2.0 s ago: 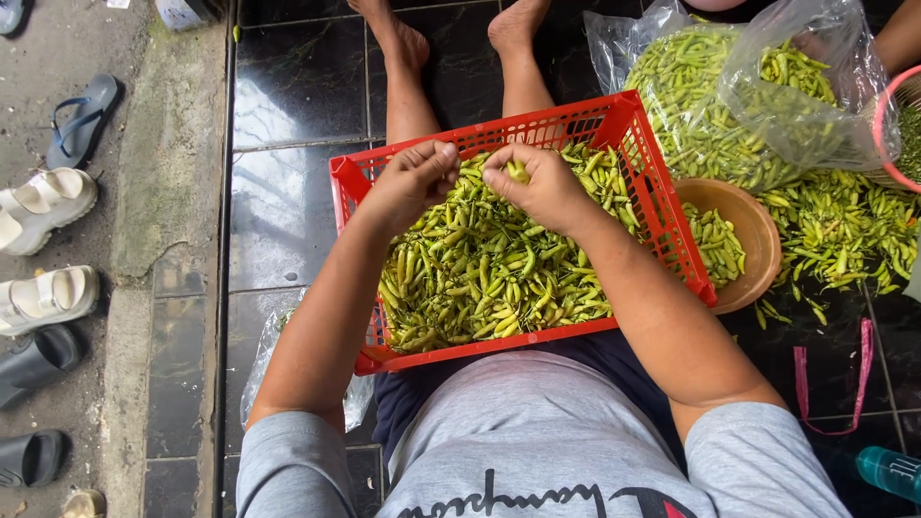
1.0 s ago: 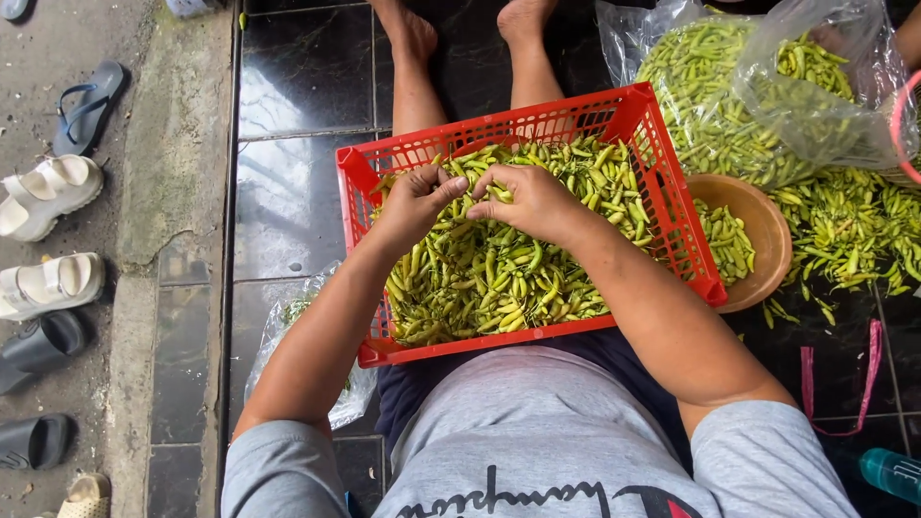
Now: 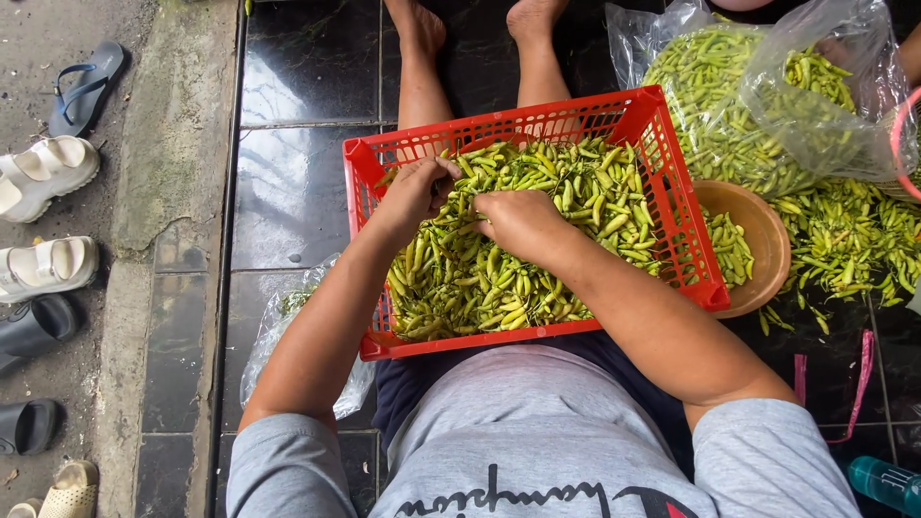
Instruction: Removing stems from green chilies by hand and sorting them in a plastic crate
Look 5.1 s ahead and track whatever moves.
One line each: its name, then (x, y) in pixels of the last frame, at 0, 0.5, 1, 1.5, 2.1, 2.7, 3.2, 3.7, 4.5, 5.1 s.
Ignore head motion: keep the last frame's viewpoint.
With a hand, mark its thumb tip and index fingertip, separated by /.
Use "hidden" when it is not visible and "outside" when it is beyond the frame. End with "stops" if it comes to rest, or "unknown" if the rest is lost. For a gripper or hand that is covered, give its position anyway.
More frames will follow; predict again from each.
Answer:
handful of green chilies: (486, 219) (519, 183) (515, 176) (551, 165) (535, 181) (529, 184) (533, 191) (577, 163) (545, 164) (530, 181)
left hand: (440, 170)/(458, 175) (479, 191)/(477, 212) (465, 168)/(470, 190) (444, 187)/(460, 192) (471, 207)/(463, 206) (480, 194)/(482, 204) (469, 184)/(480, 195) (451, 156)/(460, 174) (505, 183)/(513, 196) (505, 180)/(506, 200)
right hand: (478, 226)/(484, 217) (504, 187)/(504, 182) (497, 191)/(491, 183) (544, 151)/(536, 136) (506, 161)/(503, 160) (501, 167)/(502, 166) (518, 143)/(514, 153) (555, 135)/(548, 131) (534, 171)/(525, 162) (518, 181)/(507, 172)

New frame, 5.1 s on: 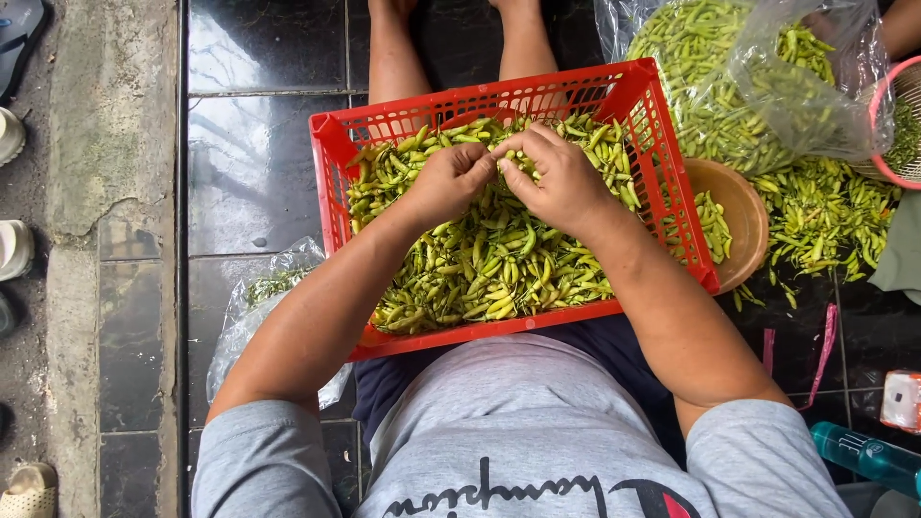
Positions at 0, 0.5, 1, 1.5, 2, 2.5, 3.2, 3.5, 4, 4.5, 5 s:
handful of green chilies: (521, 163) (518, 210) (530, 173) (538, 160) (566, 162) (524, 169) (545, 150) (542, 154) (537, 167) (538, 168) (501, 211)
left hand: (493, 161)/(494, 182) (485, 163)/(493, 161) (509, 175)/(499, 176) (484, 144)/(485, 153) (502, 196)/(492, 196) (510, 156)/(497, 170) (477, 188)/(475, 201) (495, 208)/(486, 203) (510, 179)/(515, 184) (509, 176)/(502, 182) (449, 124)/(456, 131)
right hand: (508, 162)/(497, 152) (517, 221)/(512, 205) (521, 184)/(517, 172) (518, 172)/(519, 158) (544, 146)/(531, 133) (499, 187)/(512, 176) (526, 158)/(521, 137) (525, 162)/(522, 146) (522, 142)/(519, 160) (522, 138)/(523, 158) (495, 228)/(496, 208)

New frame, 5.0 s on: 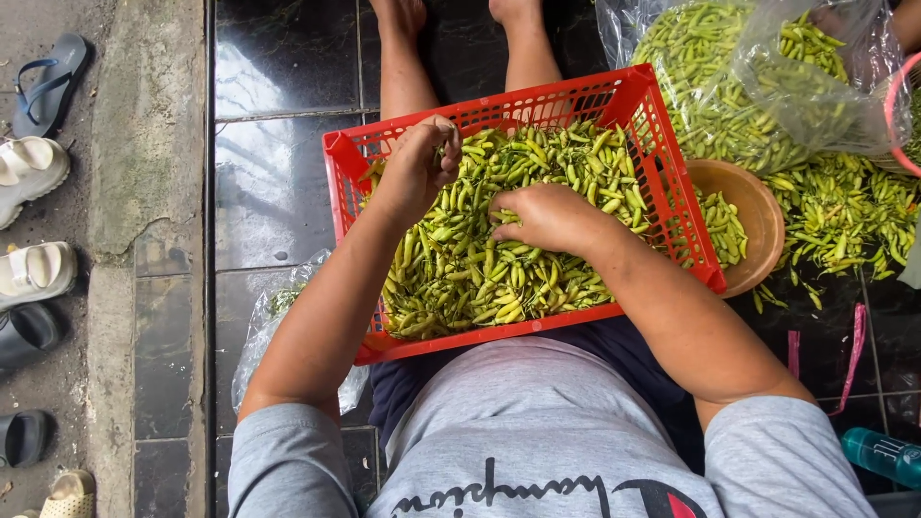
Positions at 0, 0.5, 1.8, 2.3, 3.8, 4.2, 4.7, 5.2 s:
handful of green chilies: (504, 216) (540, 160) (508, 204) (524, 189) (789, 182) hidden hidden hidden
single green chili: hidden hidden hidden hidden hidden hidden (543, 216) (766, 178)
left hand: (448, 133)/(455, 140) (495, 185)/(503, 200) (474, 158)/(477, 178) (503, 186)/(495, 187) (478, 247)/(490, 230) (519, 200)/(509, 201) (554, 187)/(551, 195) (515, 220)/(520, 216)
right hand: (498, 233)/(499, 213) (523, 167)/(514, 160) (494, 220)/(496, 211) (510, 198)/(512, 187) (818, 134)/(795, 141) (762, 201)/(792, 197) (537, 237)/(547, 221) (775, 195)/(790, 184)

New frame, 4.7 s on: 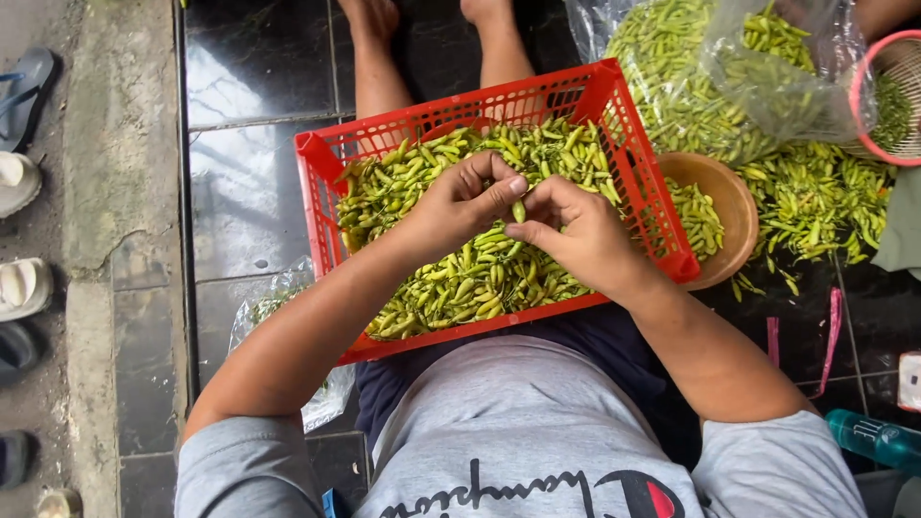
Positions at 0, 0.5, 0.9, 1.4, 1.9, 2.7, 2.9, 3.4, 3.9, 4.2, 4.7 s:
single green chili: (518, 210) (736, 164) hidden hidden hidden hidden hidden hidden hidden hidden hidden
small bunch of green chilies: hidden hidden hidden (473, 172) (520, 167) (489, 172) (488, 170) (482, 167) (492, 174) (498, 178) (500, 178)
left hand: (527, 180)/(525, 189) (494, 216)/(499, 211) (484, 197)/(482, 208) (455, 161)/(456, 166) (440, 160)/(450, 161) (472, 187)/(485, 201) (475, 188)/(484, 203) (451, 175)/(461, 191) (452, 167)/(455, 186) (461, 190)/(480, 196) (485, 198)/(490, 217)
right hand: (514, 231)/(523, 214) (746, 180)/(759, 169) (706, 178)/(722, 157) (464, 189)/(474, 167) (519, 180)/(506, 170) (493, 171)/(481, 165) (491, 171)/(481, 167) (472, 168)/(472, 163) (484, 222)/(506, 216) (501, 174)/(504, 174) (495, 159)/(494, 163)

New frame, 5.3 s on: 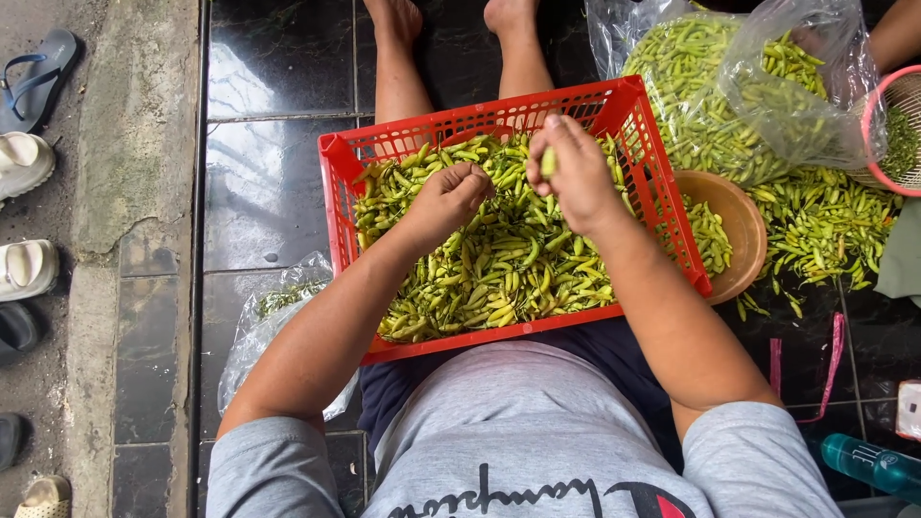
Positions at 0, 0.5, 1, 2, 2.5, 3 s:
small bunch of green chilies: (548, 161) (539, 211) (539, 179) (513, 166) (558, 165) (535, 175)
left hand: (481, 180)/(488, 193) (491, 223)/(483, 217) (487, 210)/(477, 207) (496, 190)/(498, 211) (480, 164)/(482, 186) (477, 188)/(491, 188)
right hand: (551, 120)/(534, 140) (535, 228)/(545, 216) (533, 167)/(517, 166) (520, 171)/(503, 165) (545, 135)/(542, 147) (527, 184)/(521, 185)

